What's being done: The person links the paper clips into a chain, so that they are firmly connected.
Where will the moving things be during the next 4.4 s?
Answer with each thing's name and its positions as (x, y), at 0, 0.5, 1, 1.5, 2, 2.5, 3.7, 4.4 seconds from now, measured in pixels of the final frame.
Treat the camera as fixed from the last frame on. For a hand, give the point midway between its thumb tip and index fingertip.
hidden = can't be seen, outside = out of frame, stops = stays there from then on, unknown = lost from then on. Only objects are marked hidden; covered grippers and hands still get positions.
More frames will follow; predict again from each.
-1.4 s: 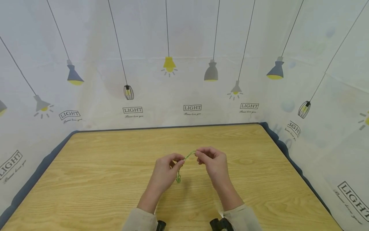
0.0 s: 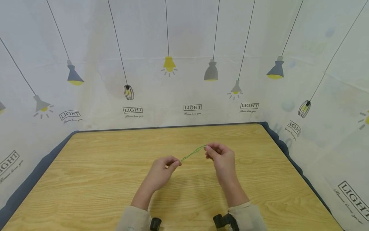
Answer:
green paper clip chain: (191, 155) (191, 152) (193, 150) (193, 149) (192, 150) (190, 151) (190, 162) (189, 165)
left hand: (181, 161) (177, 159) (175, 158) (169, 158) (164, 159) (159, 158) (174, 146) (178, 145)
right hand: (205, 145) (210, 142) (214, 140) (219, 138) (221, 137) (223, 137) (212, 143) (205, 142)

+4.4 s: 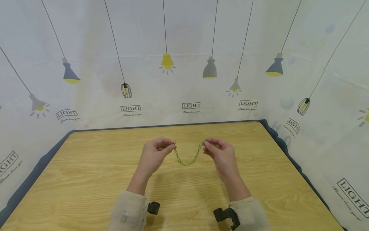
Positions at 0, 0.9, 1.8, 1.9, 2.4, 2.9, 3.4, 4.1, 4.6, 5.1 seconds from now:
green paper clip chain: (187, 164) (183, 159) (184, 159) (184, 159) (184, 159) (184, 159) (185, 159) (185, 159) (190, 158) (191, 156)
left hand: (176, 143) (183, 145) (185, 146) (185, 146) (184, 146) (184, 145) (183, 144) (182, 144) (183, 140) (187, 154)
right hand: (204, 140) (190, 143) (191, 143) (190, 143) (188, 144) (186, 145) (189, 147) (190, 151) (194, 155) (200, 149)

